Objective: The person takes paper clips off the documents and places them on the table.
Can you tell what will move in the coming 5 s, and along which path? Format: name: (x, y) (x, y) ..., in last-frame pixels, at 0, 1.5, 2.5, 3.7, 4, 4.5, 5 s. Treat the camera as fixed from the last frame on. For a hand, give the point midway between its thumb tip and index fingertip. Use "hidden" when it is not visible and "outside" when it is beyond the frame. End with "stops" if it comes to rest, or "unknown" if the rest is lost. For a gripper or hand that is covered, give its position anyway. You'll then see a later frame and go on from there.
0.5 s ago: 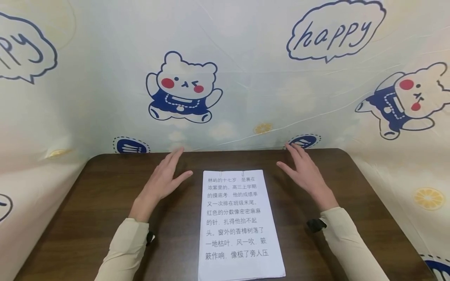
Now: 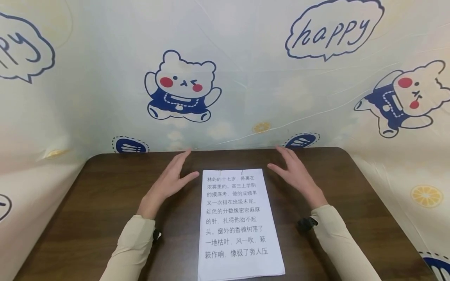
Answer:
left hand: (187, 162) (202, 167) (205, 173) (205, 173) (205, 172) (204, 170) (201, 168)
right hand: (266, 156) (250, 166) (245, 173) (245, 172) (245, 171) (247, 171) (247, 167)

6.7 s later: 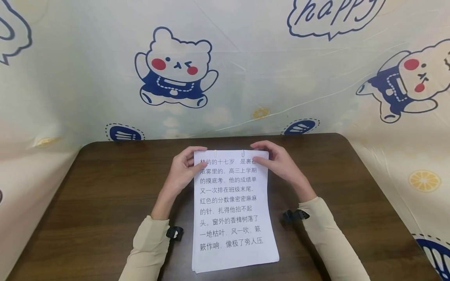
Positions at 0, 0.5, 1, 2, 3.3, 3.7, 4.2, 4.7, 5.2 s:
right hand: (247, 153) (241, 150) (236, 154) stops

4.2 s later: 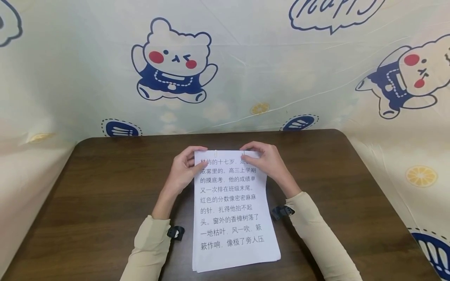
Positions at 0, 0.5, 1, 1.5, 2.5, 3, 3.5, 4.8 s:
green paper clip: (243, 153) (243, 153) (243, 152) (245, 151) (247, 149) (249, 147) (251, 146) (259, 141)
right hand: (235, 154) (234, 154) (235, 154) (236, 151) (238, 150) (242, 148) (244, 146) (253, 141)

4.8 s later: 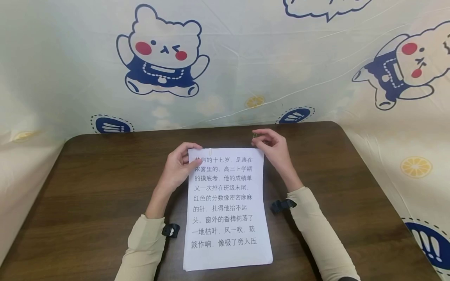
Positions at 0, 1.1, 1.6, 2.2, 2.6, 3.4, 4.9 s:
green paper clip: (255, 136) (260, 135) (262, 135) (264, 135) (265, 135) (268, 137) (274, 144)
right hand: (247, 136) (254, 135) (255, 135) (257, 135) (258, 135) (262, 137) (268, 144)

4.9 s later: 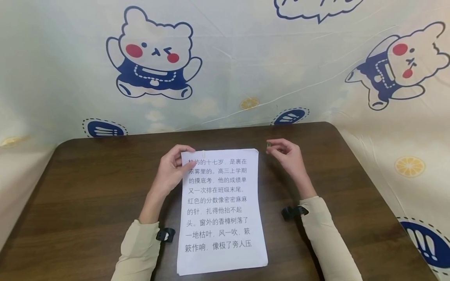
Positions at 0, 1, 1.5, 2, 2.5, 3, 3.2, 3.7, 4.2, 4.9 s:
green paper clip: (269, 145) (270, 154) (270, 157) (270, 160) (270, 161) stops
right hand: (263, 145) (264, 153) (264, 157) (263, 159) (264, 160) (265, 160) (264, 161) (265, 161) (265, 160) (263, 155)

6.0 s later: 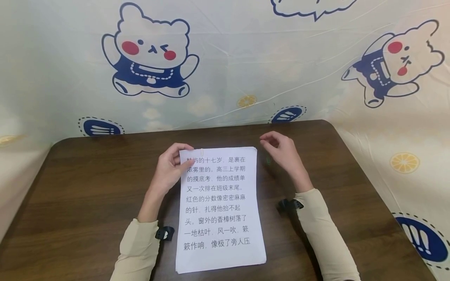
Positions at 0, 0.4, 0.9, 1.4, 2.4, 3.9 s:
right hand: (255, 140) (253, 139) (248, 137) (243, 137) (232, 138) (208, 147)

